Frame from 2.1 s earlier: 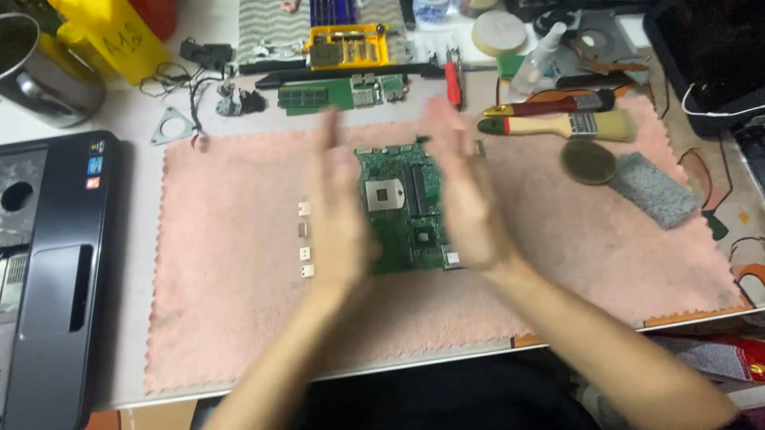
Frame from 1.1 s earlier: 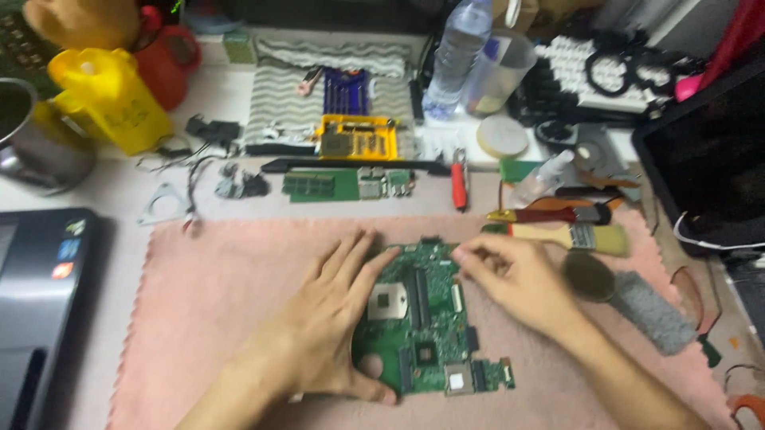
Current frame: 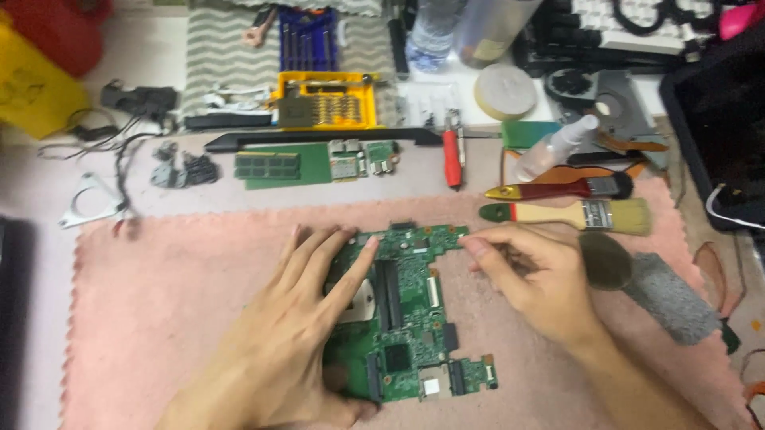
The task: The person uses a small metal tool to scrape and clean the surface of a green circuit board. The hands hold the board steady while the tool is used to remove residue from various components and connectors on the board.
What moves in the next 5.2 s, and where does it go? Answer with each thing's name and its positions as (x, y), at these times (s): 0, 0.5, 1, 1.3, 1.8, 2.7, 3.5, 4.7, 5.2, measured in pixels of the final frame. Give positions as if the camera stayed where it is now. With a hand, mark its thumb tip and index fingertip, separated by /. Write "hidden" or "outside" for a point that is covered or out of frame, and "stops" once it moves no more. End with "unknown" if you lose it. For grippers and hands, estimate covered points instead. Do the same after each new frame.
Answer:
green laptop motherboard: (373, 320) (350, 327) (350, 327) (350, 327) (350, 327) (350, 327) (350, 327) (347, 318) (346, 317)
metal tweezers: (482, 134) hidden hidden hidden hidden hidden hidden (476, 238) (514, 207)
left hand: (369, 420)/(374, 240) (220, 221)/(186, 294) (245, 219)/(208, 284) (249, 217)/(210, 280) (249, 218)/(211, 281) (253, 217)/(213, 280) (259, 220)/(227, 280) (292, 246)/(304, 231) (300, 249)/(312, 223)
right hand: (473, 251)/(465, 242) (485, 168)/(485, 167) (502, 135)/(501, 134) (483, 132)/(501, 133) (489, 130)/(494, 136) (495, 134)/(501, 127) (526, 103)/(530, 101) (475, 252)/(463, 230) (522, 199)/(510, 202)

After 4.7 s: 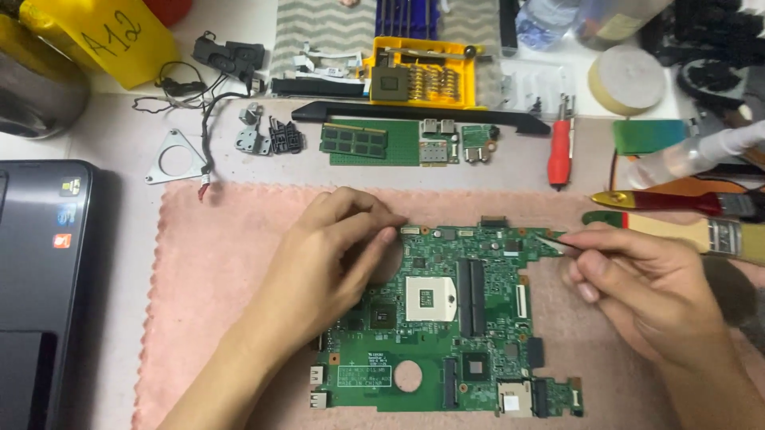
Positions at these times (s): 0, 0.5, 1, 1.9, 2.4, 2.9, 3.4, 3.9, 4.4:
green laptop motherboard: (436, 320) (439, 318) (442, 320) (436, 333) (446, 338) (405, 344) (403, 339) (387, 339) (386, 333)
metal tweezers: (588, 251) (648, 222) (631, 224) (631, 217) (667, 216) (641, 245) (625, 228) (614, 225) (611, 231)
left hand: (392, 237)/(402, 221) (400, 241)/(413, 212) (384, 242)/(395, 222) (387, 257)/(388, 241) (389, 249)/(398, 245) (355, 237)/(358, 244) (382, 258)/(378, 229) outside/(450, 296) outside/(450, 292)
right hand: (586, 267)/(572, 239) (660, 214)/(644, 216) (615, 236)/(624, 218) (612, 220)/(641, 221) (647, 214)/(660, 207) (617, 253)/(625, 238) (600, 239)/(613, 201) (596, 236)/(610, 222) (592, 247)/(611, 235)

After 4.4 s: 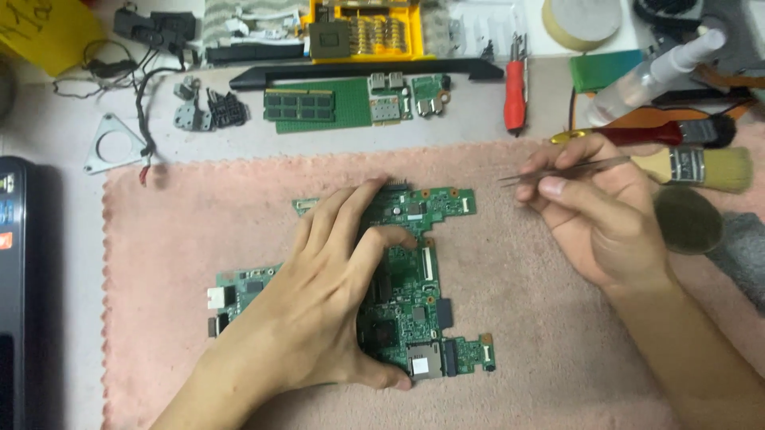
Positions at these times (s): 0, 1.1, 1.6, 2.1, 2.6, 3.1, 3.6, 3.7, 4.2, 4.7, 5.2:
green laptop motherboard: (349, 296) (355, 275) stops
metal tweezers: (565, 170) (534, 197) (531, 199) (530, 196) (527, 201) (533, 195) (529, 198) (528, 199) (528, 197) (535, 189) (525, 196)
left hand: (407, 399)/(406, 248) (406, 299)/(393, 238) (409, 300)/(393, 237) (410, 301)/(394, 235) (410, 299)/(397, 237) (411, 302)/(400, 233) (410, 302)/(396, 242) stops
right hand: (549, 189)/(565, 173) (491, 207)/(504, 201) (488, 205)/(499, 202) (487, 202)/(498, 201) (483, 196)/(496, 208) (492, 207)/(502, 205) (489, 207)/(498, 205) (487, 209)/(497, 204) (486, 205)/(497, 206) (492, 201)/(505, 199) (483, 210)/(487, 200)

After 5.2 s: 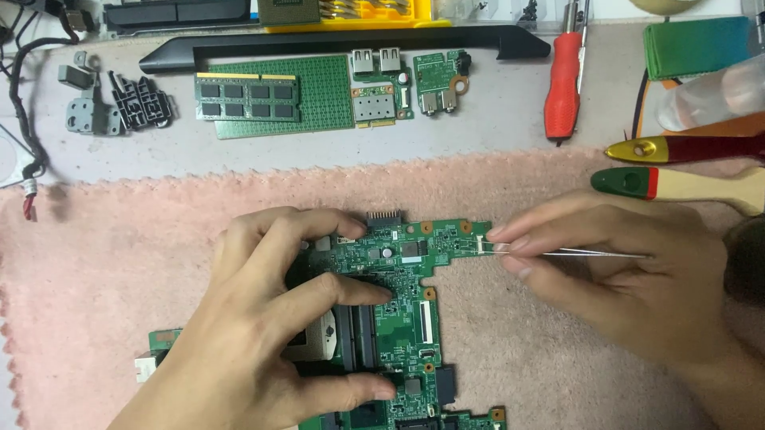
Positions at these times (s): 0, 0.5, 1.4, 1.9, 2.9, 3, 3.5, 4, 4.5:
metal tweezers: (565, 252) (560, 254) (559, 262) (566, 250) (561, 251) (560, 253) (557, 243) (549, 242) (548, 241)
right hand: (502, 260)/(511, 252) (506, 258)/(508, 253) (505, 267)/(507, 262) (509, 254)/(512, 244) (510, 250)/(508, 254) (507, 249)/(505, 255) (508, 245)/(510, 240) stops

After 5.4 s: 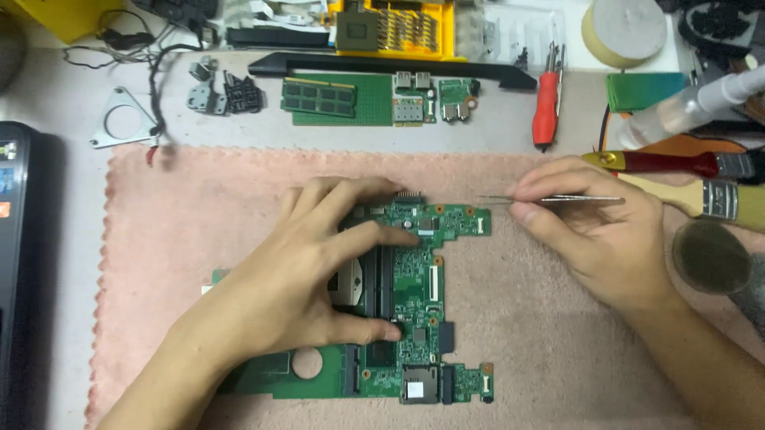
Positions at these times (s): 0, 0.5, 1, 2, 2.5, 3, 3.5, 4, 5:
metal tweezers: (552, 198) (533, 229) (520, 236) (526, 231) (526, 234) (526, 236) (540, 232) (524, 242) (533, 241)
left hand: (400, 345)/(414, 249) (403, 360)/(406, 240) (405, 281)/(402, 239) (405, 282)/(399, 240) (405, 282)/(401, 239) (405, 284)/(402, 240) (406, 291)/(402, 248) stops
right hand: (515, 209)/(519, 197) (487, 238)/(491, 223) (481, 240)/(485, 229) (480, 232)/(484, 228) (477, 237)/(485, 228) (477, 238)/(484, 231) (483, 233)/(496, 228) (478, 246)/(482, 243) (479, 246)/(486, 239)

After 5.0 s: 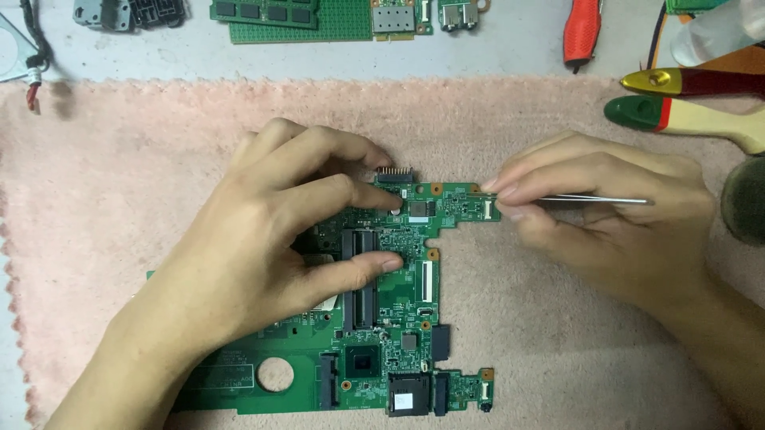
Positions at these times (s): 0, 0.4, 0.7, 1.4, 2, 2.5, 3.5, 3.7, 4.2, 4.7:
metal tweezers: (565, 198) (559, 208) (551, 223) (555, 211) (572, 205) (561, 227) (563, 236) stops
right hand: (491, 205)/(502, 196) (490, 211)/(494, 209) (492, 225)/(489, 216) (488, 210)/(489, 211) (496, 210)/(505, 205) (494, 223)/(496, 219) (494, 235)/(500, 226) stops

